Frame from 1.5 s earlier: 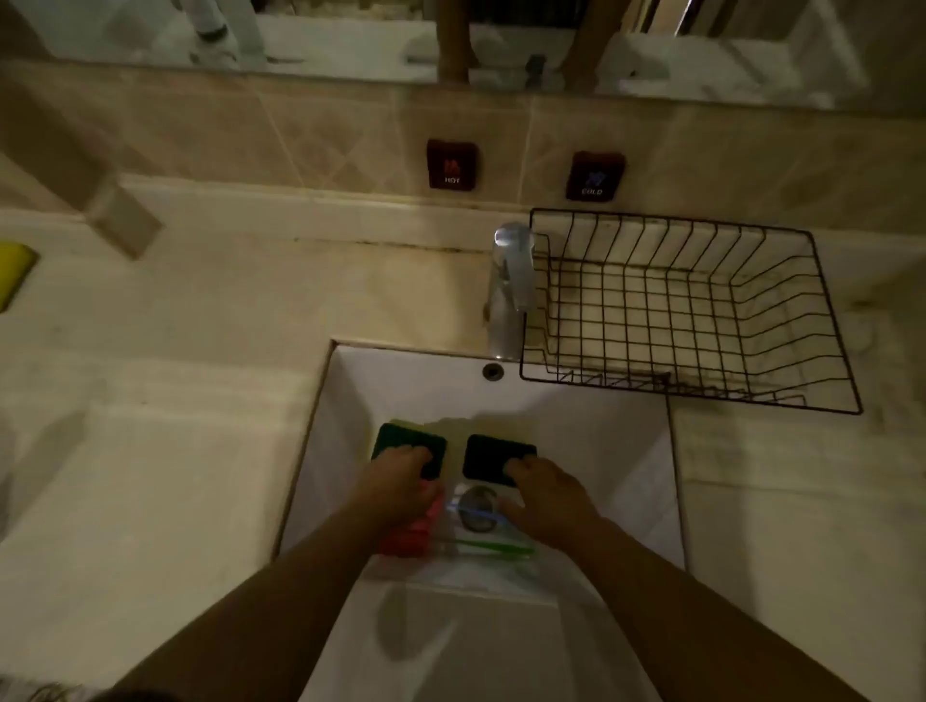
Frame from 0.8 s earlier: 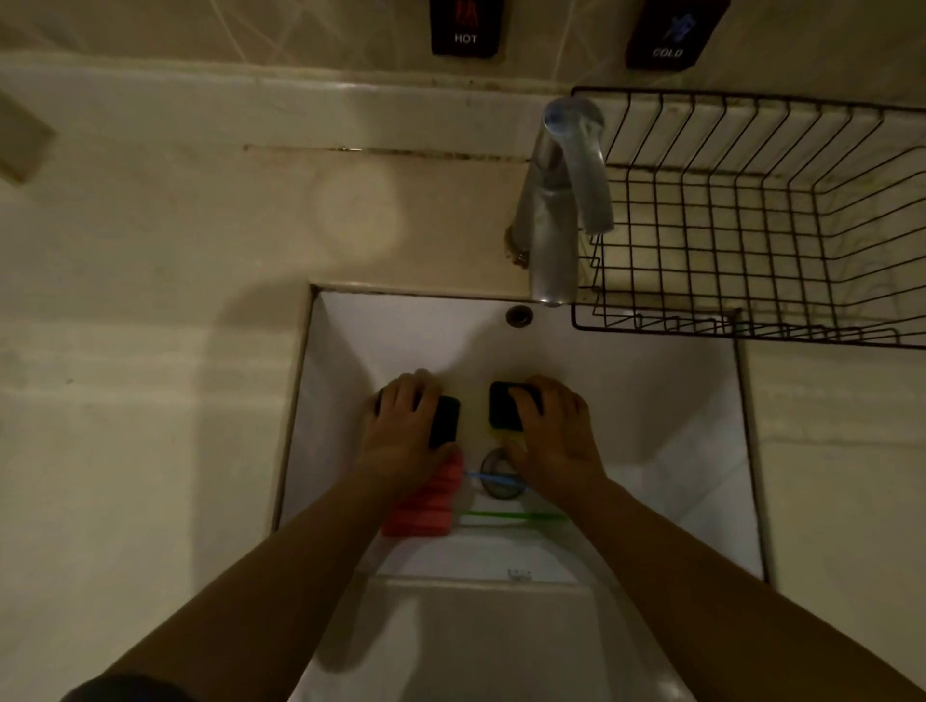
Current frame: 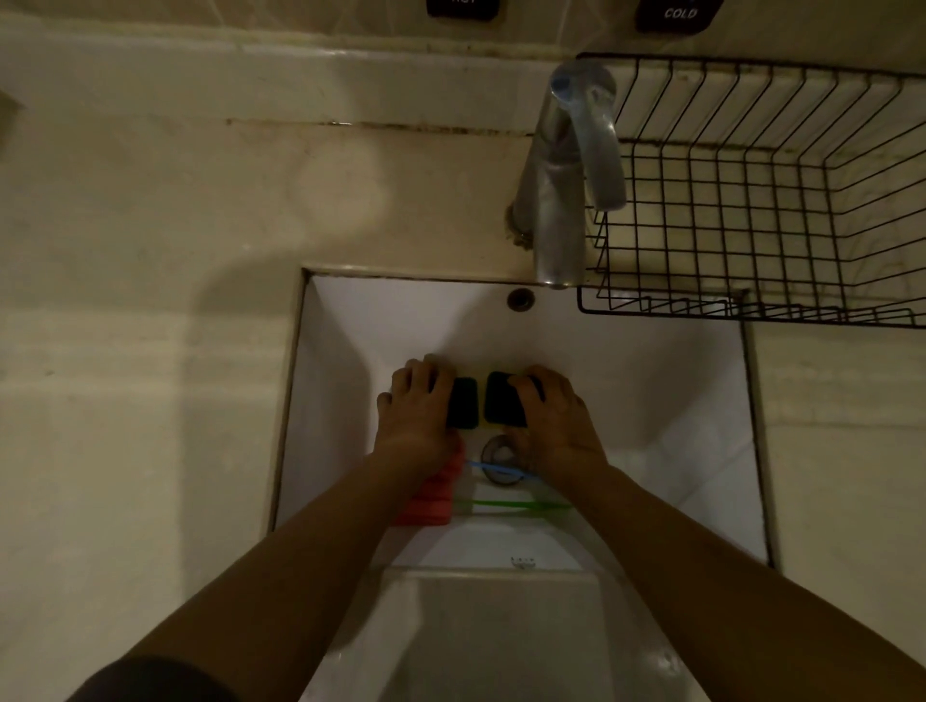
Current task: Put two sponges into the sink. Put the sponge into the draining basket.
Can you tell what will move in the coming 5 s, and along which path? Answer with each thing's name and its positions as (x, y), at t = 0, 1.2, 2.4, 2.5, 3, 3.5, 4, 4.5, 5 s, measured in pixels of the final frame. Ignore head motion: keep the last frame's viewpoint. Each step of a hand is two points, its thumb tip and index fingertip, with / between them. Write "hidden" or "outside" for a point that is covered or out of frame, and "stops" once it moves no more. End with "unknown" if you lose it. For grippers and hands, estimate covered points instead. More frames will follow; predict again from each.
green and yellow sponge: (438, 402) (507, 394) (634, 315) (664, 310) (756, 257) (691, 206) (663, 168) (662, 162) (664, 159)
green and yellow sponge: (521, 401) (613, 413) (770, 329) (796, 325) (854, 269) (776, 211) (753, 169) (742, 163) (740, 166)
left hand: (454, 434)/(447, 368) (511, 427)/(516, 333) (640, 348)/(657, 232) (668, 345)/(686, 235) (766, 293)/(771, 208) (694, 232)/(706, 162) (664, 190)/(676, 121) (661, 177)/(669, 119) (669, 172)/(668, 119)
right hand: (507, 432)/(516, 382) (592, 444)/(600, 370) (741, 368)/(761, 268) (769, 361)/(787, 265) (835, 299)/(846, 221) (769, 233)/(768, 169) (735, 186)/(743, 139) (726, 198)/(736, 144) (724, 199)/(734, 154)

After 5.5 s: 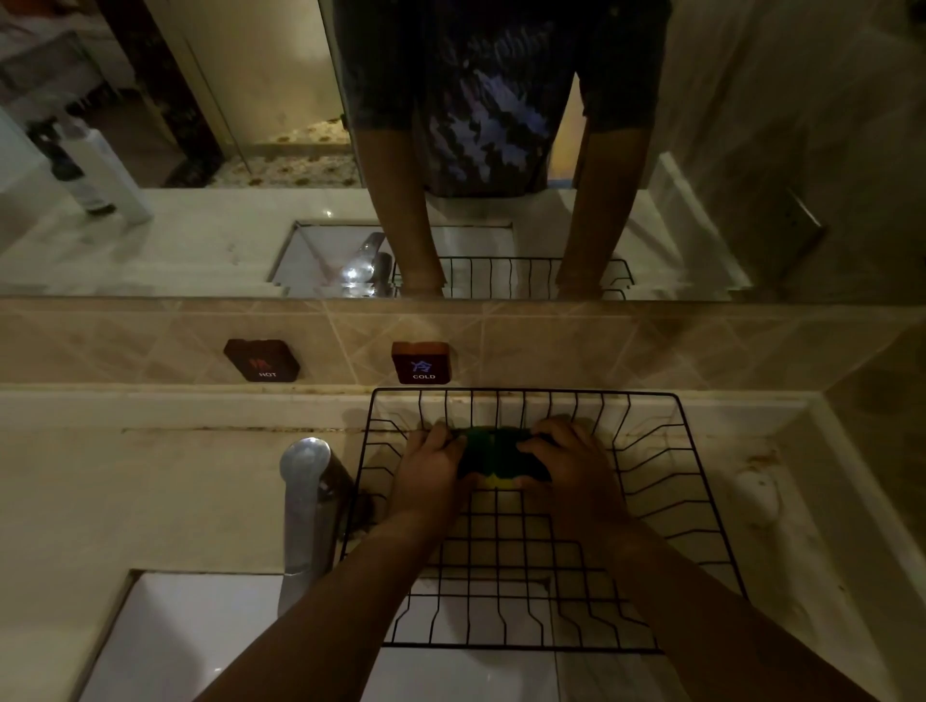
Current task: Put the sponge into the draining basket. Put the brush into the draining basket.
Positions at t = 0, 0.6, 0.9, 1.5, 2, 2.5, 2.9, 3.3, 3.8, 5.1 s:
left hand: (478, 471)/(465, 428) (476, 474)/(464, 431) (469, 481)/(468, 433) (430, 589)/(441, 537) (356, 698)/(372, 626) outside/(301, 667) outside outside outside outside
right hand: (512, 472)/(524, 450) (511, 470)/(524, 448) (522, 489)/(522, 444) (493, 587)/(505, 528) (433, 700)/(460, 620) outside/(377, 676) outside outside outside outside

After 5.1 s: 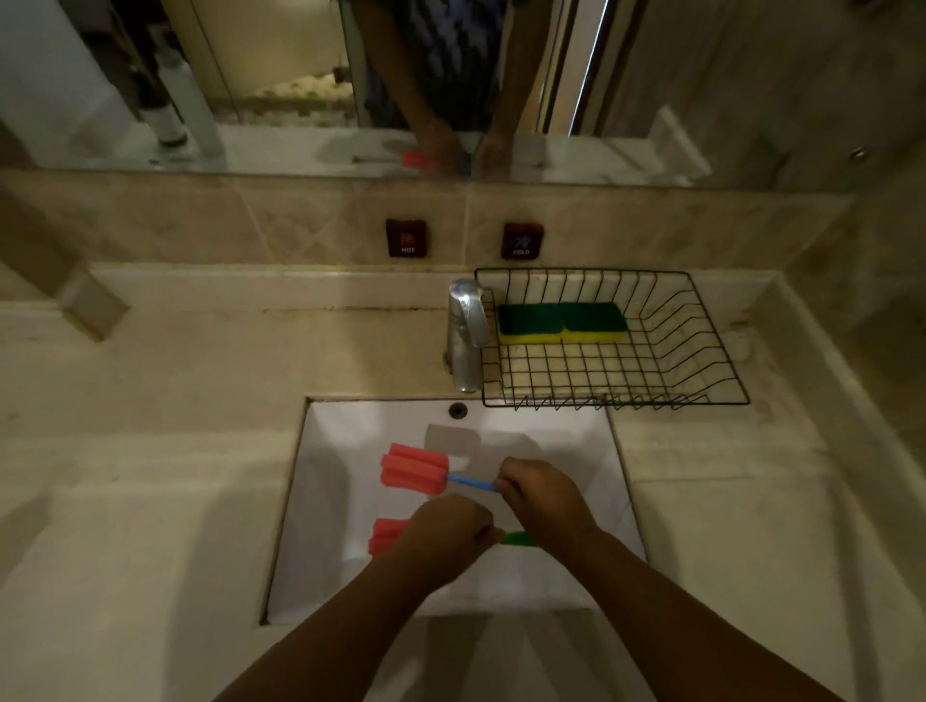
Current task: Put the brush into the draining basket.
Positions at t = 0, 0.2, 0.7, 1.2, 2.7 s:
blue-handled brush with pink foam head: (435, 473) (447, 447) (483, 384) (542, 356) (540, 358)
green-handled brush with pink foam head: (411, 538) (416, 511) (448, 445) (514, 411) (531, 391)
left hand: (495, 529)/(484, 536) (507, 502)/(497, 502) (565, 440)/(541, 454) (619, 400)/(600, 410) (598, 376)/(599, 375)
right hand: (496, 477)/(499, 487) (509, 453)/(517, 468) (554, 395)/(560, 409) (605, 362)/(608, 374) (585, 357)/(588, 361)

